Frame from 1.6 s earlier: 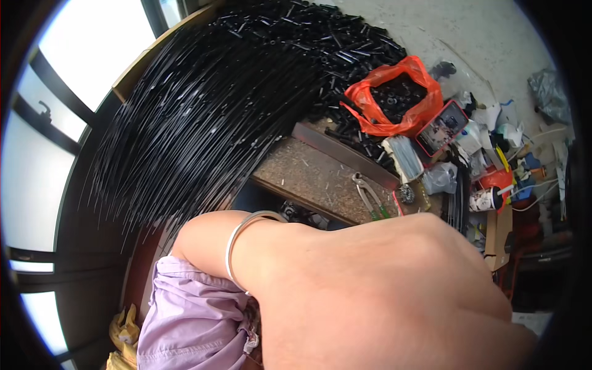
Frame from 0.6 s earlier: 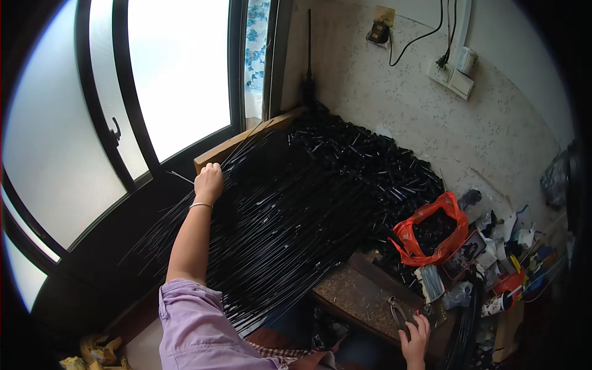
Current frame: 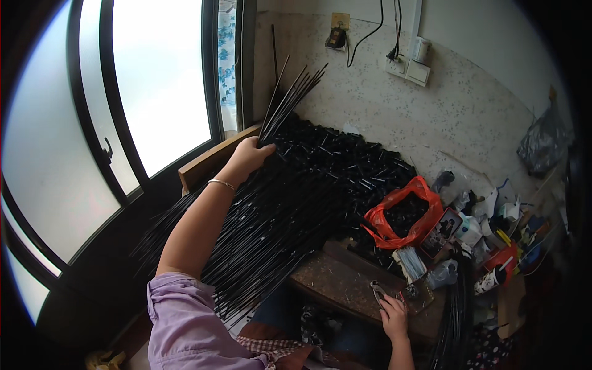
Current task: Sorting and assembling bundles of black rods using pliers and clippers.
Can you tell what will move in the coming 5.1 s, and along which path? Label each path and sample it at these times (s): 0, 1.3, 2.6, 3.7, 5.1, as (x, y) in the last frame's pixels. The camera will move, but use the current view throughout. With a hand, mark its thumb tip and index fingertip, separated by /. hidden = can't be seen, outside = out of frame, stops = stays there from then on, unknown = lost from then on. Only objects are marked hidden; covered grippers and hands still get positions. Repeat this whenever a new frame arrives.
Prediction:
bundle of black umbrella ribs: (259, 146) (371, 216) (192, 141) (369, 220) (268, 133)
left hand: (274, 147)/(267, 153) (390, 208)/(380, 212) (132, 96)/(138, 99) (378, 231)/(380, 231) (277, 123)/(284, 113)
right hand: (382, 311)/(382, 302) (340, 312)/(337, 298) (377, 323)/(378, 323) (374, 284)/(375, 286) (376, 338)/(370, 338)

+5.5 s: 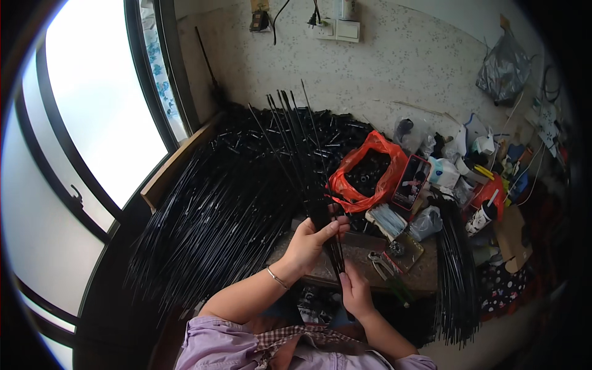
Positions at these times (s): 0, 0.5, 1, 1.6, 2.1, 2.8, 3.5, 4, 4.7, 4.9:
bundle of black umbrella ribs: (316, 199) (344, 201) (343, 204) (366, 251) (343, 258) (338, 250) (336, 241) (339, 232) stops
single black umbrella rib: (280, 162) (302, 185) hidden hidden hidden hidden hidden hidden hidden hidden
left hand: (334, 223)/(336, 208) (326, 217)/(334, 234) (221, 196)/(215, 205) (364, 269)/(374, 262) (341, 288)/(349, 272) (334, 296)/(353, 285) (350, 284)/(357, 275) (356, 276)/(365, 267) (359, 256)/(363, 250) (361, 261)/(365, 255)
right hand: (345, 272)/(343, 258) (347, 275)/(341, 275) (346, 279)/(341, 279) (372, 272)/(355, 267) (391, 213)/(362, 215) (369, 227)/(352, 223) (342, 280)/(336, 249) (387, 226)/(390, 225) (383, 258)/(378, 250) (385, 263)/(380, 255)

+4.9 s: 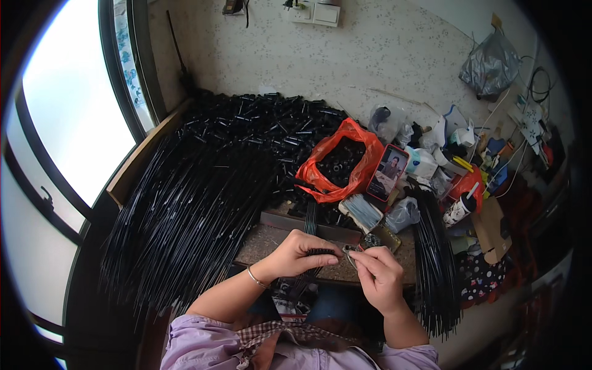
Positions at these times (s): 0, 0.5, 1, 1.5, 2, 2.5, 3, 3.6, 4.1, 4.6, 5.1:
bundle of black umbrella ribs: (310, 233) (309, 236) (308, 237) (308, 236) (317, 242) (301, 257) stops
thin metal wire: (345, 252) (341, 260) (331, 259) (314, 269) (298, 289) (311, 292) (319, 294) hidden hidden hidden hidden
left hand: (335, 261)/(339, 254) (336, 271)/(341, 260) (332, 279)/(338, 263) (313, 282)/(318, 249) (316, 281)/(327, 255) (291, 288)/(309, 260) (299, 304)/(309, 263) (291, 295)/(308, 264) (293, 290)/(309, 263) unknown
right hand: (362, 262)/(356, 254) (355, 269)/(350, 257) (344, 266)/(337, 251) (335, 274)/(324, 263) (313, 293)/(303, 284) (333, 218)/(333, 217) (359, 209)/(361, 208) (323, 225)/(322, 223) (330, 222)/(330, 219) (335, 233)/(333, 231) (335, 226)/(330, 223)

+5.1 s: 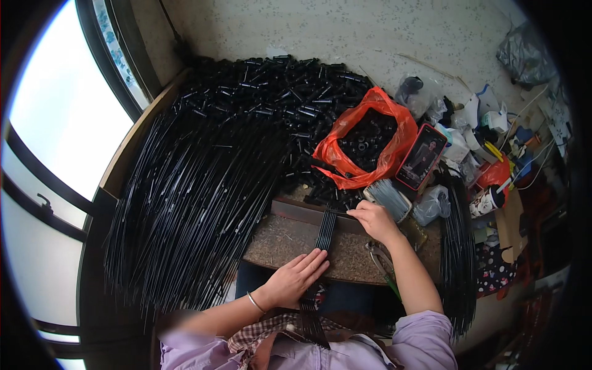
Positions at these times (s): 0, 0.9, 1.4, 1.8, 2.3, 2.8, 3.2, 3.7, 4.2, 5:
bundle of black umbrella ribs: (320, 254) (321, 254) (322, 255) (320, 261) (320, 261) (320, 261) (321, 259) (320, 288) (317, 221) (345, 267)
left hand: (308, 292)/(327, 261) (308, 292)/(329, 261) (306, 295)/(327, 264) (303, 301)/(326, 271) (300, 301)/(325, 270) (299, 302)/(325, 270) (313, 309)/(327, 270) (325, 312)/(335, 278) (329, 274)/(329, 274) (361, 270)/(362, 242)
right hand: (357, 217)/(351, 213) (354, 214)/(350, 211) (391, 203)/(393, 201) (360, 217)/(355, 214) (357, 221)/(352, 218) (362, 217)/(360, 212) (344, 231)/(341, 210) (385, 369)/(361, 356) (336, 333)/(325, 310) (334, 274)/(322, 270)

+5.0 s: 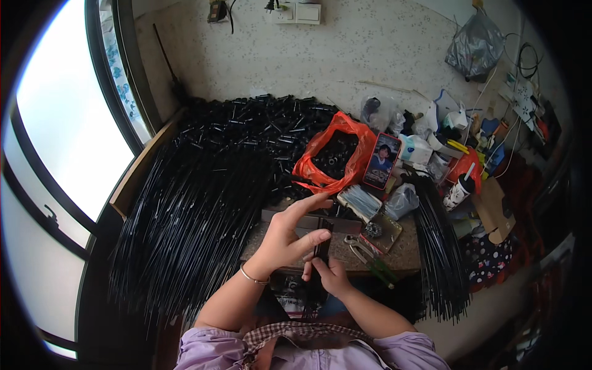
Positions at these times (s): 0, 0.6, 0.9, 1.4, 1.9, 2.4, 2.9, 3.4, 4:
bundle of black umbrella ribs: (322, 242) (319, 289) (321, 286) (317, 299) (307, 317) (306, 322) stops
thin metal wire: hidden (337, 256) (343, 253) (338, 261) (334, 270) (316, 269) (312, 267) (313, 266) hidden
black plastic tube runner: hidden hidden (278, 170) (283, 198) (294, 235) (303, 266) stops
black plastic tube runner: hidden hidden hidden hidden (285, 237) (280, 264) (278, 259) (277, 265) (282, 267)
left hand: (328, 229)/(326, 211) (296, 185)/(300, 176) (281, 178)/(279, 173) (292, 203)/(285, 200) (299, 233)/(299, 232) (298, 272)/(301, 265) (299, 270)/(301, 259) (303, 273)/(302, 259) (299, 273)/(299, 267)
right hand: (317, 258)/(307, 257) (325, 255)/(318, 254) (330, 252)/(323, 251) (329, 257)/(325, 258) (317, 271)/(314, 270) (317, 272)/(321, 267) (311, 270)/(315, 266) (312, 269)/(315, 265) (309, 273)/(300, 272)

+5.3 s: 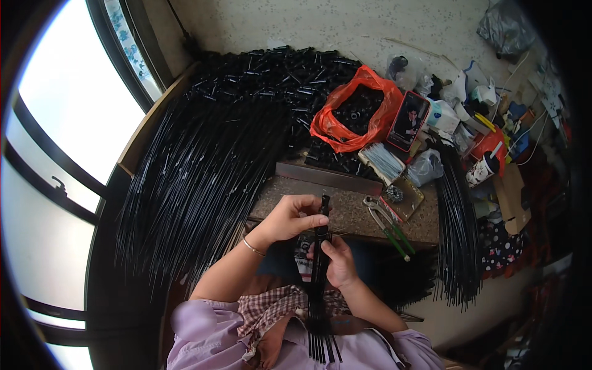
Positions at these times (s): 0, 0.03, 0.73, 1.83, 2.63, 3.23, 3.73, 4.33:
bundle of black umbrella ribs: (316, 291) (317, 291) (317, 290) (317, 302) (301, 242) (299, 240) (307, 226) (310, 235)
thin metal wire: hidden hidden hidden (334, 257) (324, 257) (323, 240) (323, 227) hidden
black plastic tube runner: (325, 205) (322, 205) (322, 208) (320, 266) (318, 240) (313, 232) (310, 212) (315, 206)
left hand: (324, 218)/(330, 205) (324, 221)/(327, 206) (321, 220)/(323, 211) (308, 265)/(312, 260) (317, 265)/(311, 247) (306, 268)/(318, 245) (321, 240)/(319, 228) (327, 248)/(326, 232)
right hand: (325, 241)/(322, 241) (325, 242)/(323, 241) (326, 237)/(323, 239) (324, 271)/(315, 262) (316, 264)/(318, 253) (314, 260)/(318, 248) (313, 237)/(326, 229) (317, 240)/(326, 218)

